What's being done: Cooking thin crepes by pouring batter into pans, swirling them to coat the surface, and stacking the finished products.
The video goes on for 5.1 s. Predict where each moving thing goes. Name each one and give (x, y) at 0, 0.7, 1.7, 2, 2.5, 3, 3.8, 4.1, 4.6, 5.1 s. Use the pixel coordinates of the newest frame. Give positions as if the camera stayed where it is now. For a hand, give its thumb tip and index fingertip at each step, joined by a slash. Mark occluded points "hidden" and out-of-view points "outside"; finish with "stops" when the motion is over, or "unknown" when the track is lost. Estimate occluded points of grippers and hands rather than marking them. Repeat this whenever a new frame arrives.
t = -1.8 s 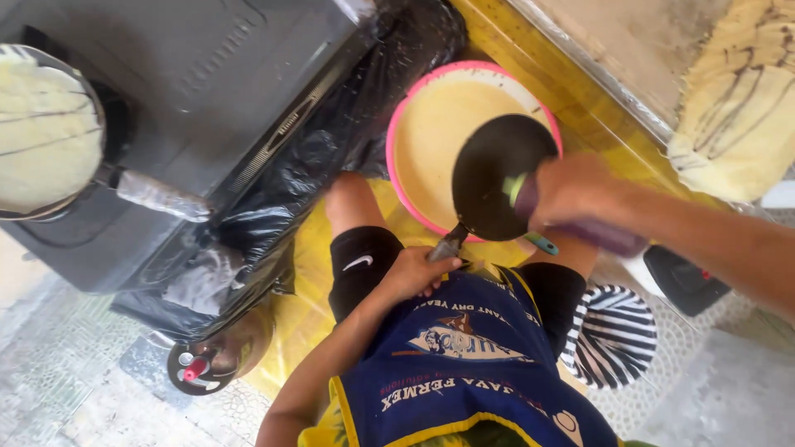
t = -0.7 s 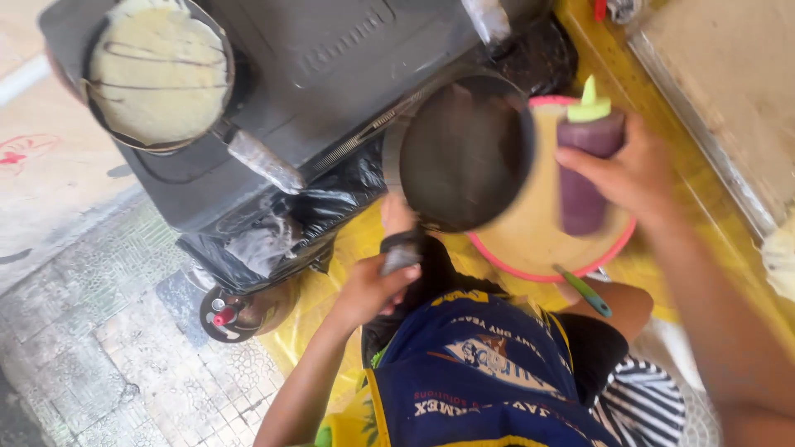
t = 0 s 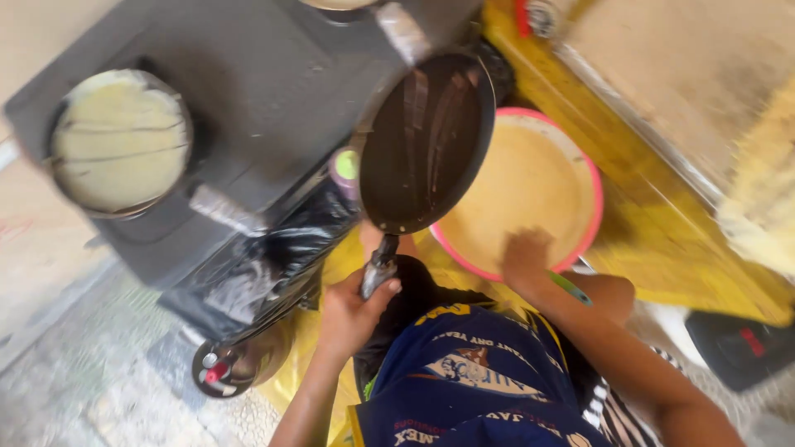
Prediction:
black frying pan with wrapped handle: (425, 143) (491, 175) (498, 155) (520, 131) (564, 200) (582, 191) (557, 176) (564, 188) (536, 194) (525, 184)
ladle with green handle: (565, 284) (625, 227) (616, 173) (623, 183) (627, 202) (653, 213) (578, 265) (550, 273) (535, 280) (569, 295)
thin crepe with chocolate stripes: hidden hidden hidden hidden hidden (591, 197) hidden hidden hidden (522, 186)
left hand: (395, 282)/(376, 291) (442, 251)/(416, 259) (459, 225)/(454, 249) (486, 236)/(486, 252) (522, 238)/(504, 258) (516, 269)/(497, 280) (473, 240)/(444, 236) (478, 245)/(456, 242) (451, 236)/(439, 246) (444, 265)/(444, 277)
right hand: (507, 252)/(511, 245) (673, 269)/(668, 269) (669, 254)/(673, 227) (688, 272)/(695, 242) (669, 283)/(679, 255) (708, 302)/(717, 271) (614, 301)/(610, 289) (575, 306)/(578, 300) (523, 288)/(534, 289) (189, 196)/(209, 214)

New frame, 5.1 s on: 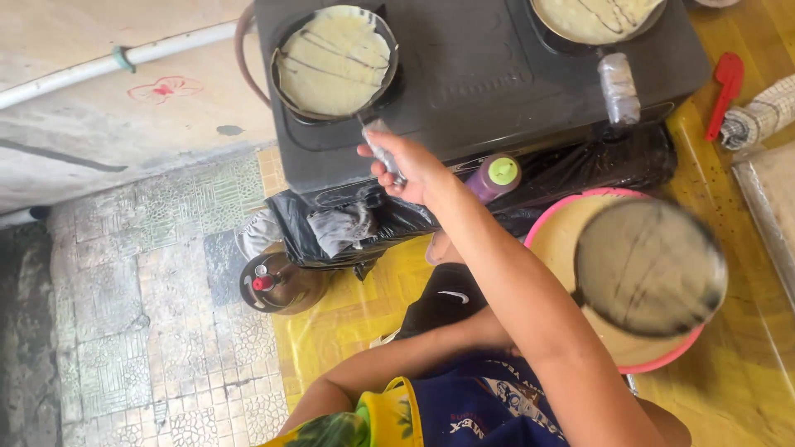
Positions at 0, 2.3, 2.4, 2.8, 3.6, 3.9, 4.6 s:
black frying pan with wrapped handle: (648, 267) (331, 72) stops
black frying pan with wrapped handle: (334, 63) outside (725, 195) (383, 99) (634, 319) (658, 332) (378, 53)
chocolate squeeze bottle with green cap: (493, 179) (493, 179) (493, 179) (493, 179) (695, 395) (723, 427) (524, 195)
thin crepe with chocolate stripes: (334, 61) outside stops
thin crepe with chocolate stripes: (648, 267) hidden hidden hidden (372, 81) stops
left hand: (526, 299)/(517, 309) (666, 400)/(667, 355) (668, 414)/(662, 347) (406, 271)/(400, 264) (540, 350)/(520, 350) (557, 364)/(537, 364) (430, 251)/(424, 247)
right hand: (369, 128)/(364, 149) (724, 419)/(705, 404) (673, 375)/(636, 350) (466, 232)/(528, 187) (639, 375)/(682, 358) (666, 403)/(702, 405) (500, 209)/(537, 178)

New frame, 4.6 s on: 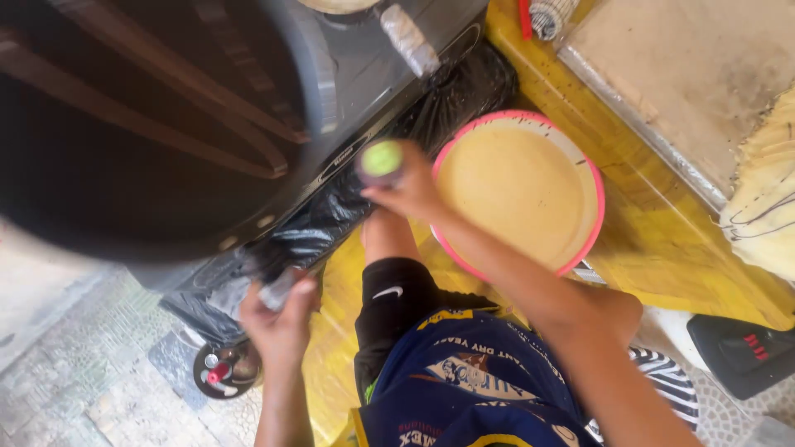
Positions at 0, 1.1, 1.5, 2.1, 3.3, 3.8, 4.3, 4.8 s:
black frying pan with wrapped handle: (143, 112) (505, 184) (522, 180) (509, 159) (579, 195) (607, 206) (520, 189) (558, 193)
chocolate squeeze bottle with green cap: (384, 170) (354, 171) stops
ladle with green handle: hidden (632, 236) (599, 232) (615, 184) (646, 208) (632, 193) (591, 248) (542, 273)
left hand: (310, 278)/(305, 276) (447, 253)/(416, 263) (471, 229)/(451, 245) (454, 237)/(455, 254) (500, 269)/(486, 280) (510, 279)/(497, 294) (452, 249)/(427, 238) (466, 244)/(438, 245)
right hand: (369, 194)/(390, 147) (692, 282)/(680, 281) (666, 292)/(658, 264) (679, 261)/(678, 231) (703, 299)/(712, 266) (691, 285)/(706, 254) (624, 297)/(633, 284) (567, 303)/(567, 284)

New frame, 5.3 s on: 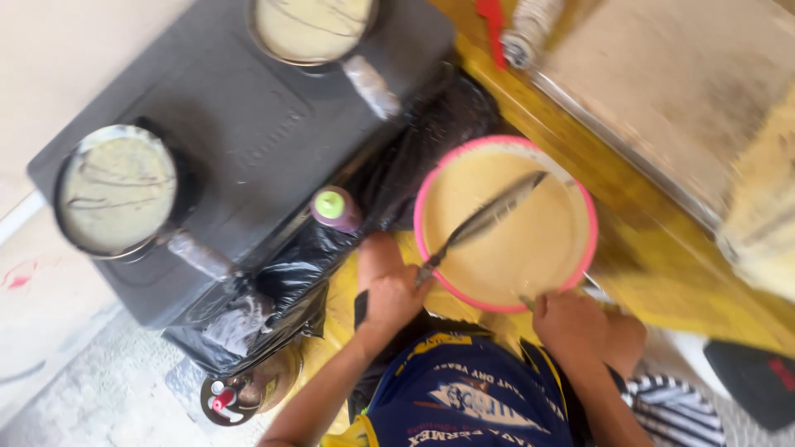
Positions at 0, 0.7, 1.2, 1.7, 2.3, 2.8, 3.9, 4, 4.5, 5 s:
black frying pan with wrapped handle: (497, 209) (388, 34) (322, 2) (315, 7) stops
black frying pan with wrapped handle: (312, 20) outside (628, 86) outside outside (495, 107) (490, 141) (468, 119) (131, 186) (479, 250)
chocolate squeeze bottle with green cap: (335, 210) (335, 210) (335, 210) (335, 210) (335, 210) (335, 210) (335, 210) (335, 210) (334, 206) (542, 286)
ladle with green handle: (528, 303) (544, 318) stops
thin crepe with chocolate stripes: (312, 21) outside (624, 87) (740, 135) outside outside outside outside stops
left hand: (434, 287)/(416, 279) (391, 129)/(403, 156) (344, 65)/(376, 81) (437, 235)/(458, 276) (520, 254)/(521, 267) (528, 267)/(518, 244) (489, 261)/(478, 265) (474, 256)/(461, 255) (265, 329)/(266, 336) (442, 335)/(425, 342)
right hand: (534, 294)/(547, 296) (433, 22)/(414, 40) (655, 218)/(624, 211) outside outside (552, 220)/(511, 246) outside (713, 134)/(721, 134) (317, 227)/(346, 187) (510, 307)/(540, 266)

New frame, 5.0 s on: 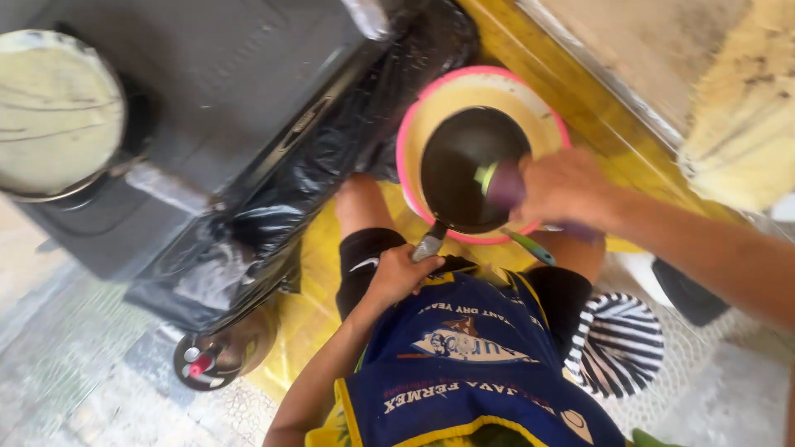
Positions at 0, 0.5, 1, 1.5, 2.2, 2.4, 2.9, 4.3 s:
black frying pan with wrapped handle: (476, 170) (517, 171) (250, 61) (346, 95) (468, 129) (482, 125) (473, 110) (538, 144)
chocolate squeeze bottle with green cap: (537, 201) (597, 229) (413, 124) (373, 132) (319, 142) stops
ladle with green handle: (525, 243) (525, 243) (525, 243) (525, 243) (592, 184) (578, 189) (569, 137) (601, 140)
left hand: (439, 262)/(421, 271) (472, 255)/(458, 262) (333, 234)/(320, 235) (370, 261)/(353, 263) (422, 208)/(393, 213) (433, 195)/(402, 198) (438, 174)/(425, 193) (477, 228)/(459, 235)
right hand: (508, 224)/(532, 184) (567, 229)/(599, 217) (395, 159)/(413, 118) (438, 198)/(436, 196) (642, 223)/(642, 210) (639, 231)/(637, 209) (635, 203)/(630, 170) (652, 220)/(660, 188)

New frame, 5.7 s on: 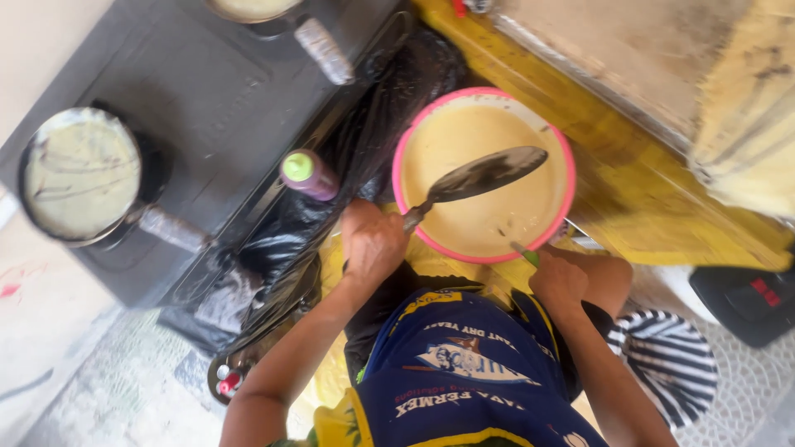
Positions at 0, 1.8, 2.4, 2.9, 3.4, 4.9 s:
black frying pan with wrapped handle: (79, 176) (438, 116) outside outside (378, 44) (477, 189)
black frying pan with wrapped handle: (487, 174) (92, 175) hidden hidden (90, 180) (90, 180)
chocolate squeeze bottle with green cap: (309, 175) (309, 175) (309, 175) (309, 175) (309, 175) (576, 260)
ladle with green handle: (522, 251) hidden (533, 265) stops
thin crepe with chocolate stripes: (81, 175) (441, 114) (643, 113) (782, 112) stops
left hand: (411, 223)/(396, 228) (188, 234)/(186, 226) (318, 254)/(360, 274) (392, 247)/(406, 258) (489, 214)/(463, 178) (436, 275)/(423, 290)
right hand: (538, 272)/(540, 256) (526, 257)/(492, 234) outside outside (493, 179)/(459, 205) (531, 257)/(557, 232)

